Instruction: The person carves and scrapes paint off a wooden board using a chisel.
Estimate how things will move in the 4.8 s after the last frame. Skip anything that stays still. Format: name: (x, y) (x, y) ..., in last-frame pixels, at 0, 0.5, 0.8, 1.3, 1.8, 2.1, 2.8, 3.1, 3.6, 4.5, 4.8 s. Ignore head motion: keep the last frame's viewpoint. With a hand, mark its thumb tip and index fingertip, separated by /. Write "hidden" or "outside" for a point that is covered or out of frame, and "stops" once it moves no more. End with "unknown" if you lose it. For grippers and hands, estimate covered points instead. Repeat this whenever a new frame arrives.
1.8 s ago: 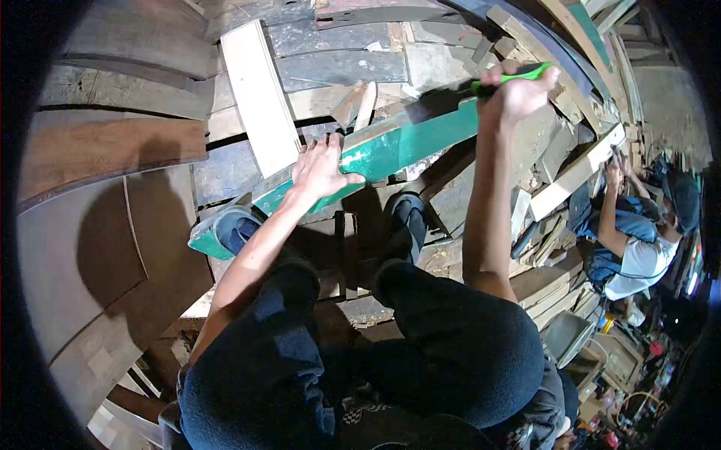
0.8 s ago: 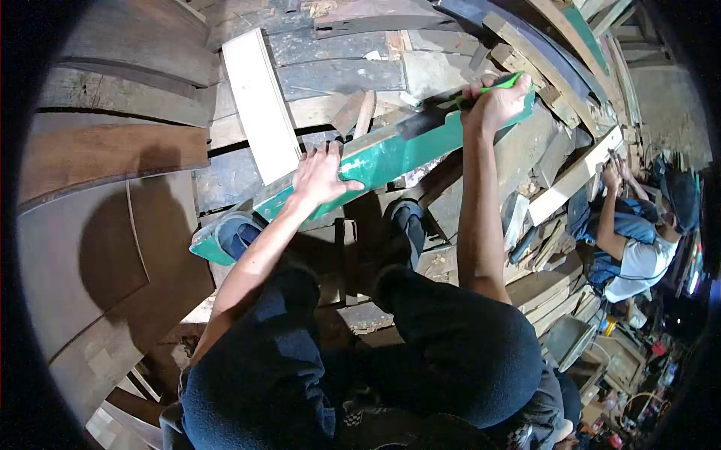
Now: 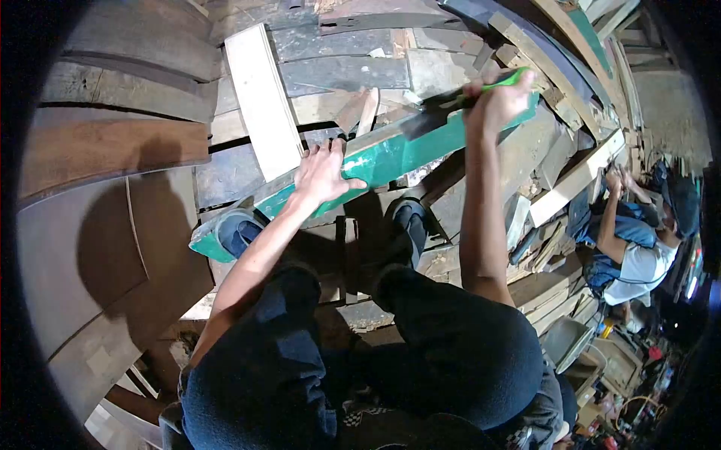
chisel with green and black handle: (461, 99) (463, 98) (461, 97) (462, 92) (451, 93) (451, 89) (437, 79) (450, 67) (440, 77) (449, 78) (446, 81)
right hand: (532, 74)/(508, 74) (533, 69)/(512, 69) (531, 65)/(505, 65) (531, 57)/(505, 60) (510, 49)/(489, 56) (510, 39)/(492, 47) (472, 15)/(460, 25) (499, 9)/(483, 21) (479, 15)/(464, 27) (494, 20)/(478, 32) (492, 23)/(476, 37)

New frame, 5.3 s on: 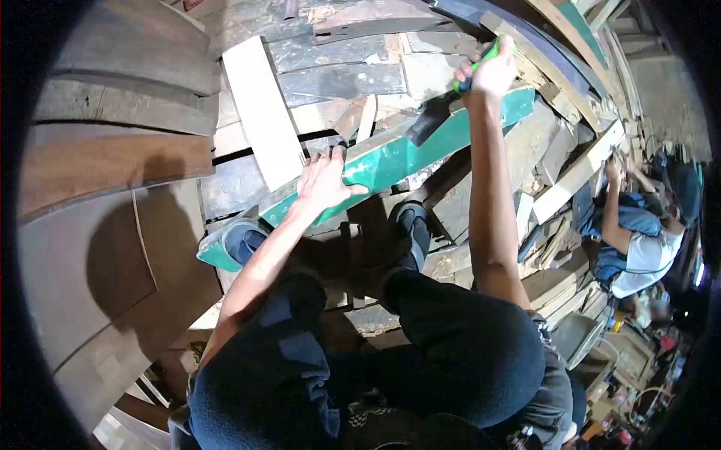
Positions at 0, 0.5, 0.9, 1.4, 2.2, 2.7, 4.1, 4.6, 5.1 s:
chisel with green and black handle: (461, 89) (445, 147) (452, 157) (455, 164) (461, 168) (462, 170) (388, 176) (359, 173) (352, 178)
left hand: (364, 192)/(339, 148) (397, 145)/(388, 127) (403, 138)/(393, 135) (399, 135)/(388, 132) (394, 155)/(398, 138) (395, 153)/(397, 135) (352, 177)/(352, 140) (351, 170)/(349, 142) (363, 181)/(352, 140)
right hand: (508, 37)/(487, 45) (435, 98)/(434, 108) (446, 106)/(443, 108) (454, 112)/(446, 118) (474, 121)/(458, 128) (478, 124)/(460, 132) (351, 245)/(362, 207) (315, 238)/(322, 203) (307, 245)/(309, 206)

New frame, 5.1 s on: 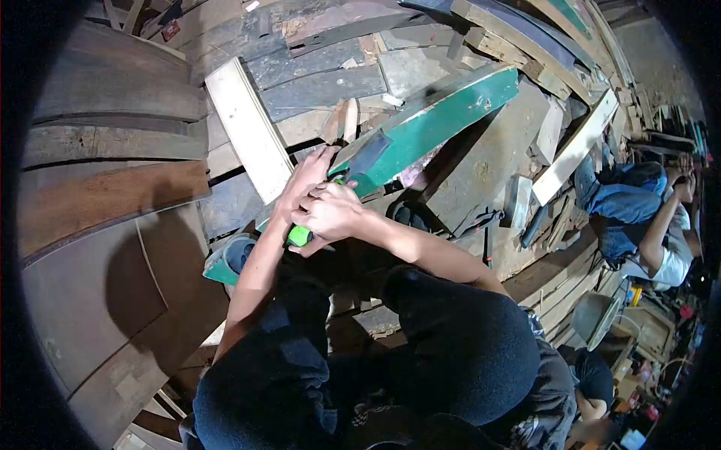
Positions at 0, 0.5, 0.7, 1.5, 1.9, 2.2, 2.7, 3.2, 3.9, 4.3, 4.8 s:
chisel with green and black handle: (338, 183) (336, 181) (349, 166) (355, 164) (359, 157) (355, 161) (361, 152) (371, 165) (374, 163) (366, 168) (381, 155)
left hand: (351, 185)/(336, 146) (338, 163)/(338, 148) (330, 169)/(335, 149) (333, 170)/(333, 148) (332, 180)/(336, 149) (333, 174)/(340, 155) (333, 182)/(337, 148) (337, 183)/(335, 149) (338, 183)/(338, 148) (338, 179)/(339, 147) (344, 183)/(341, 149)
right hand: (302, 253)/(300, 215) (301, 244)/(300, 213) (311, 228)/(311, 200) (318, 225)/(322, 197) (318, 219)/(322, 190) (316, 219)/(324, 193) (319, 216)/(324, 187) (340, 231)/(341, 201) (335, 225)/(337, 197) (329, 227)/(334, 202) (338, 211)/(350, 190)

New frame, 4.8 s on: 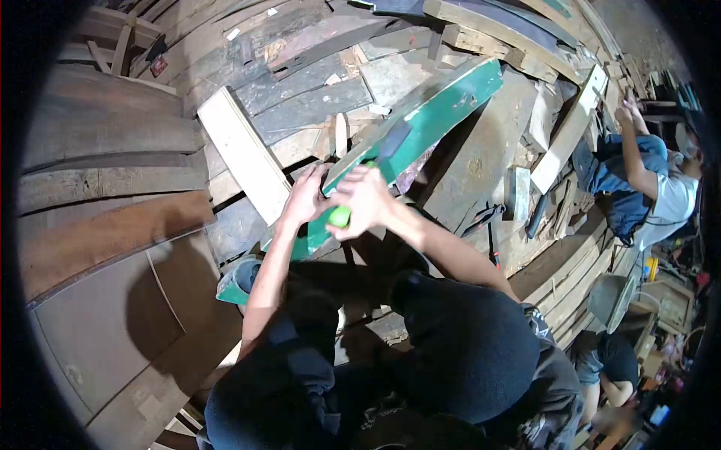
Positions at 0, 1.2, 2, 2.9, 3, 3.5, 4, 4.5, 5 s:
chisel with green and black handle: (370, 166) (356, 181) (355, 172) (351, 174) (352, 176) (357, 164) (360, 160) (365, 159) (358, 171)
right hand: (335, 225)/(343, 204) (325, 244)/(327, 219) (326, 230)/(335, 208) (312, 240)/(318, 212) (315, 242)/(322, 216) (317, 224)/(329, 201) (323, 222)/(330, 197) (327, 218)/(329, 197) (329, 228)/(335, 208)

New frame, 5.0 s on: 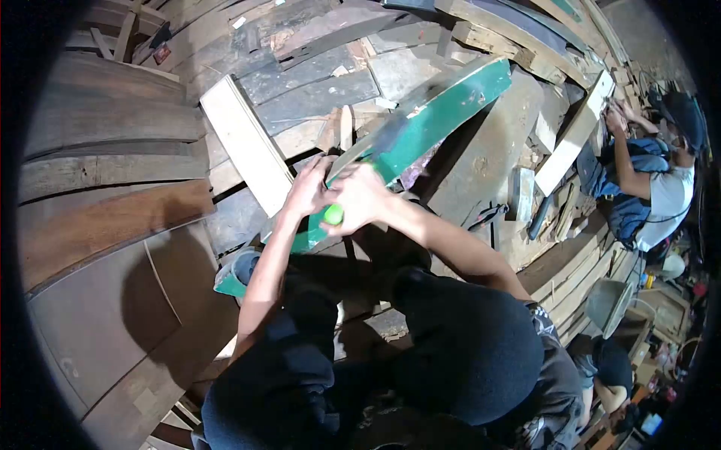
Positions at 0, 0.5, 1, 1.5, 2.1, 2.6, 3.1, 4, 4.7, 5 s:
chisel with green and black handle: (364, 164) (363, 171) (373, 158) (373, 144) (510, 140) (512, 155) (506, 156) (490, 160) (489, 163) (486, 165)
left hand: (336, 190)/(337, 156) (335, 189)/(334, 156) (339, 191)/(335, 157) (335, 187)/(332, 157) (411, 122)/(402, 103) (426, 114)/(412, 107) (425, 107)/(412, 106) (419, 111)/(418, 105) (405, 86)/(395, 83) (420, 112)/(411, 107)
right hand: (332, 222)/(339, 202) (332, 229)/(336, 205) (337, 217)/(346, 193) (334, 202)/(343, 181) (572, 169)/(530, 149) (568, 178)/(529, 163) (564, 175)/(524, 163) (550, 170)/(508, 164) (548, 171)/(506, 167) (545, 171)/(501, 165)

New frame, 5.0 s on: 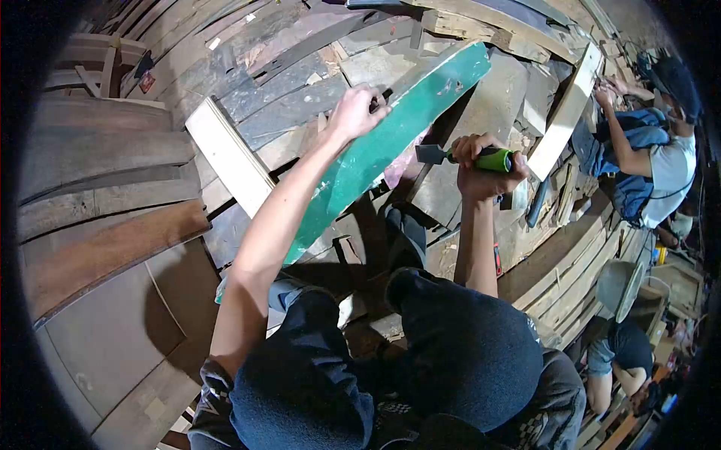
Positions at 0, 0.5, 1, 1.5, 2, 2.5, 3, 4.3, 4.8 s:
chisel with green and black handle: (456, 156) (451, 159) (448, 160) (441, 159) (450, 151) (448, 112) (432, 83) (424, 76) (407, 83)
left hand: (389, 110)/(380, 106) (390, 109)/(384, 104) (385, 110)/(381, 107) (390, 109)/(377, 110) (305, 161)/(298, 160) (284, 221)/(268, 204) (300, 225)/(277, 203) stops
right hand: (522, 156)/(474, 155) (516, 156)/(469, 158) (512, 154)/(465, 158) (507, 153)/(460, 159) (529, 151)/(480, 144) (529, 85)/(482, 85) (499, 54)/(461, 58) (480, 40)/(447, 48) (455, 34)/(425, 49)

